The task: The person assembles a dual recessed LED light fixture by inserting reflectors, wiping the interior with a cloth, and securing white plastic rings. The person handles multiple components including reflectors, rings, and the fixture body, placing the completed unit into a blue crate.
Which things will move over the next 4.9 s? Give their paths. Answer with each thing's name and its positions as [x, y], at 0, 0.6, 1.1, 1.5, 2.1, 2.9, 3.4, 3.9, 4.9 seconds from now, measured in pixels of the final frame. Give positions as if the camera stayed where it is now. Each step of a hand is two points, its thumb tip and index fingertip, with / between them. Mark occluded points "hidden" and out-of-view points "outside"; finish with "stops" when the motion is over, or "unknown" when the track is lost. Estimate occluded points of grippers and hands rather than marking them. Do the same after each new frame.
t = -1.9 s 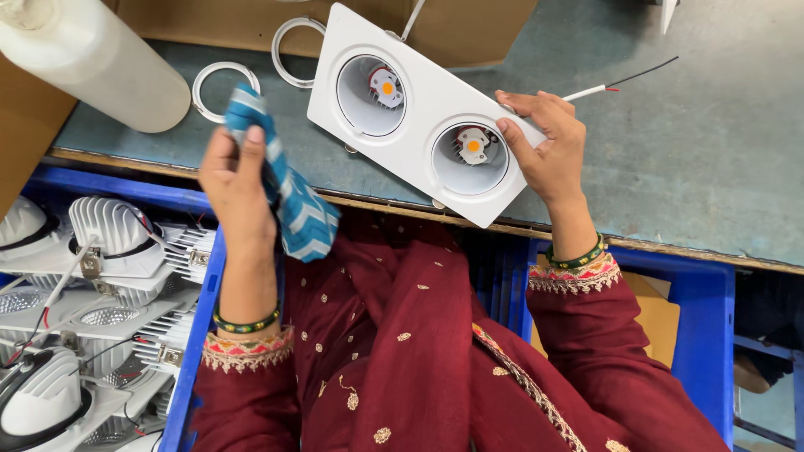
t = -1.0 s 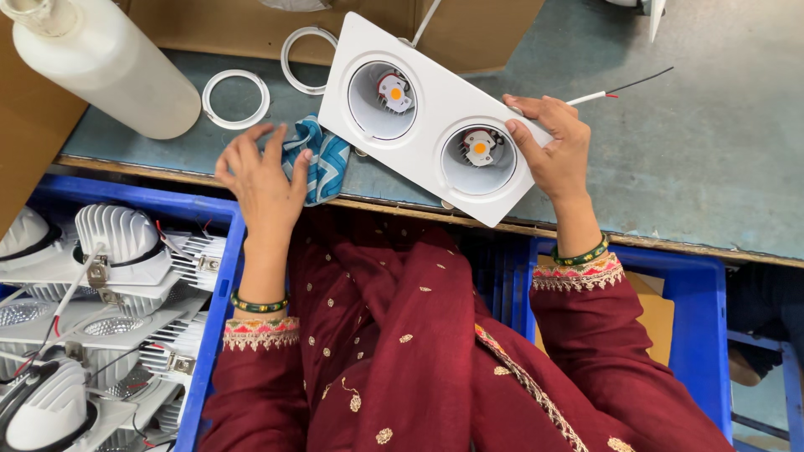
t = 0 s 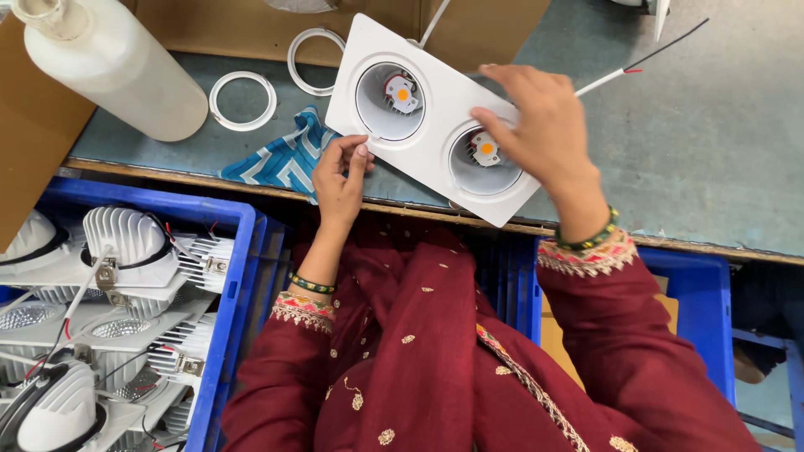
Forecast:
white dual LED light fixture: [440, 121] [448, 122] [485, 148] [514, 152] [514, 154] [538, 167] [737, 247] [622, 198] [537, 135]
left hand: [363, 147]/[365, 141] [347, 146]/[359, 150] [338, 147]/[343, 149] [408, 160]/[398, 139] [423, 148]/[411, 137] [488, 285]/[475, 232] [409, 258]/[400, 260] [353, 224]/[350, 208] [357, 226]/[346, 206]
right hand: [473, 116]/[486, 74] [449, 85]/[465, 73] [497, 93]/[510, 99] [515, 93]/[525, 97] [483, 265]/[479, 258] [560, 198]/[563, 167] [743, 289]/[754, 233] [682, 238]/[662, 195] [621, 184]/[578, 154]

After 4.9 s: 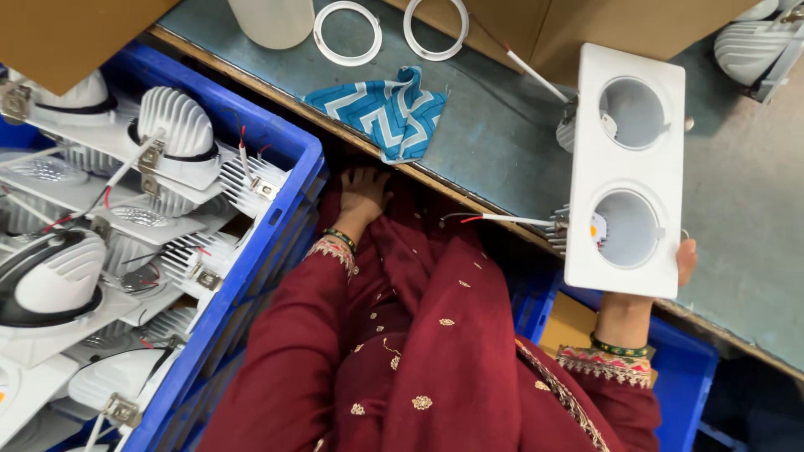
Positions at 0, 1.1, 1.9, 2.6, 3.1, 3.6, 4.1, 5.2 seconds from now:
silver faceted reflector cup: outside outside outside outside outside outside outside [469, 55]
left hand: [393, 195]/[388, 172] [383, 162]/[373, 146] [392, 252]/[390, 246] [412, 176]/[399, 154] [407, 162]/[390, 150] [452, 56]/[454, 73] outside [477, 38]/[479, 38]

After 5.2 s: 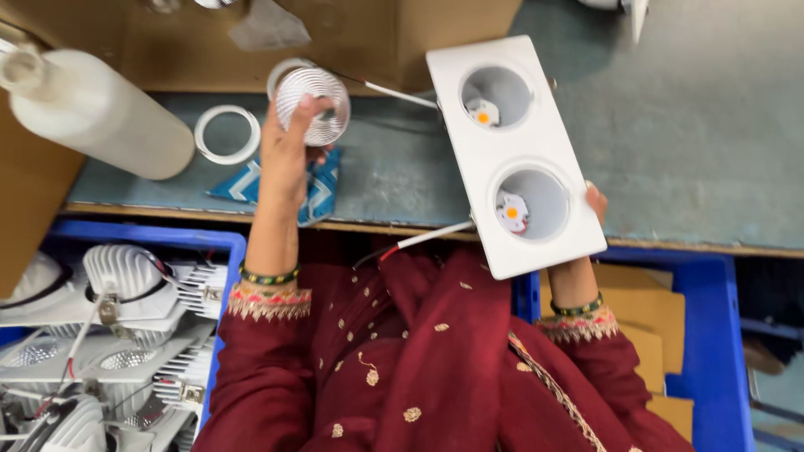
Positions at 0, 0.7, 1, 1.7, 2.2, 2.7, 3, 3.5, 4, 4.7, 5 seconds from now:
silver faceted reflector cup: [313, 105] [387, 162] [386, 161] [482, 192] [505, 206] [504, 206] [503, 208] [506, 208] [508, 210] [510, 219] [509, 218]
left hand: [301, 93]/[313, 89] [379, 151]/[373, 145] [390, 191]/[375, 139] [491, 233]/[497, 175] [510, 237]/[524, 198] [510, 236]/[528, 190] [503, 231]/[518, 192] [520, 236]/[515, 194] [518, 233]/[508, 201] [500, 253]/[503, 213] [508, 257]/[501, 210]
right hand: [597, 178]/[555, 157] [587, 175]/[544, 155] [590, 180]/[547, 160] [580, 192]/[543, 177] [555, 252]/[576, 207] [517, 264]/[534, 224] [514, 263]/[535, 215] [515, 260]/[531, 212] [522, 260]/[531, 215] [527, 273]/[544, 234] [516, 280]/[533, 242]

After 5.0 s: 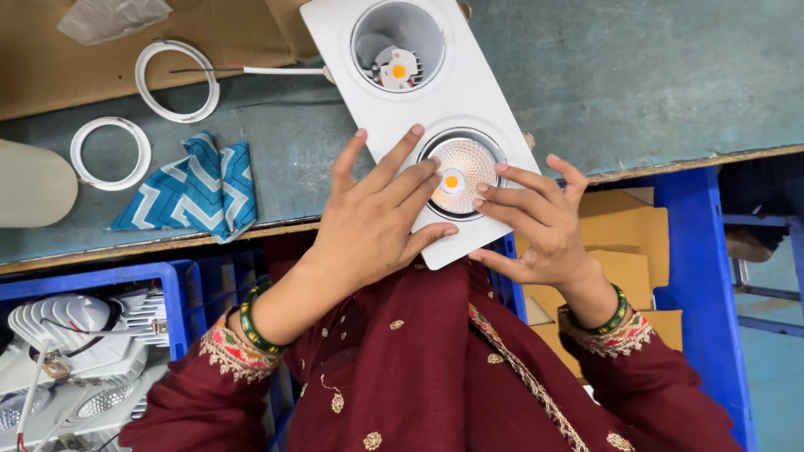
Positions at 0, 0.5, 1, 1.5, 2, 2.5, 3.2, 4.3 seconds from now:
silver faceted reflector cup: [460, 175] [469, 169] [479, 153] stops
silver reflector cup: hidden hidden hidden hidden hidden [129, 2] [113, 49] [113, 49]
silver faceted reflector cup: hidden hidden hidden hidden hidden outside [233, 20] [233, 20]
left hand: [451, 231]/[434, 179] [425, 217]/[422, 174] [183, 38]/[144, 0] outside outside outside [261, 293]/[280, 295] [298, 191]/[272, 177]
right hand: [468, 251]/[480, 205] [469, 252]/[484, 210] [625, 182]/[598, 147] [549, 109]/[561, 105] [539, 111]/[550, 108] [537, 121]/[546, 115] [532, 126]/[546, 128] [540, 124]/[553, 125]

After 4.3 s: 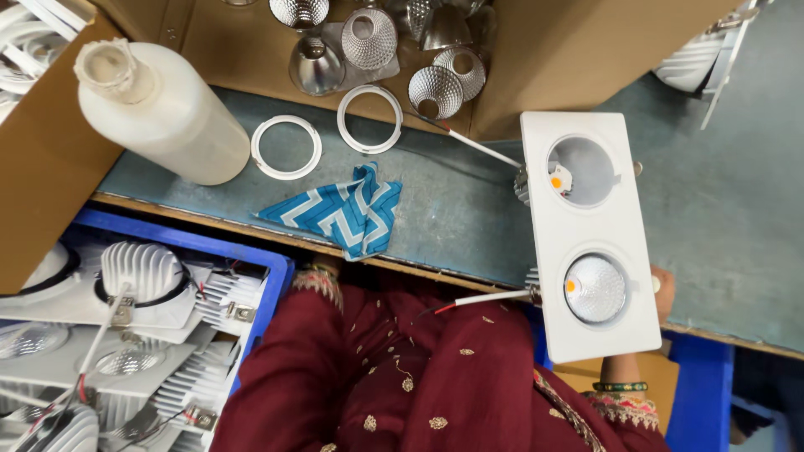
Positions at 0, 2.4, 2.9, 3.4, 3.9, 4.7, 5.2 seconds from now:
right hand: [628, 268]/[638, 273] [535, 423]/[536, 420] [582, 359]/[583, 352] [651, 258]/[657, 250] [619, 268]/[627, 267] stops

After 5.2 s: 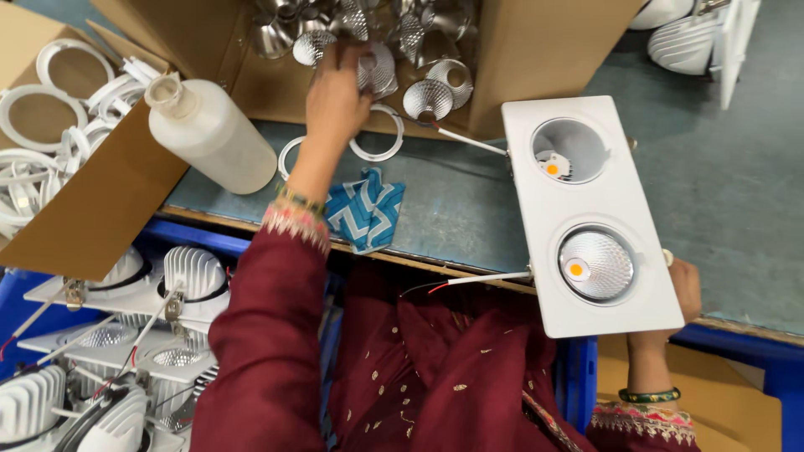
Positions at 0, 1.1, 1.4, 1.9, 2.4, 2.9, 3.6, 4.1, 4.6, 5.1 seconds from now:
silver faceted reflector cup: [372, 67] [524, 165] [547, 151] [552, 166] [556, 184] [557, 177] [562, 174] [576, 160] [570, 162] [570, 162]
left hand: [369, 88]/[361, 54] [534, 209]/[532, 160] [568, 187]/[570, 147] [569, 189]/[576, 136] [564, 184]/[570, 151] [557, 182]/[563, 158] [553, 192]/[562, 166] [549, 193]/[555, 159] [381, 324]/[377, 323] [392, 278]/[379, 255]
right hand: [648, 263]/[654, 263] [641, 273]/[653, 269] [685, 256]/[685, 248] [597, 201]/[597, 174] [597, 197]/[601, 183] [598, 196]/[602, 183] [591, 201]/[593, 181] [632, 210]/[639, 172] [667, 253]/[624, 230] [649, 232]/[616, 219]

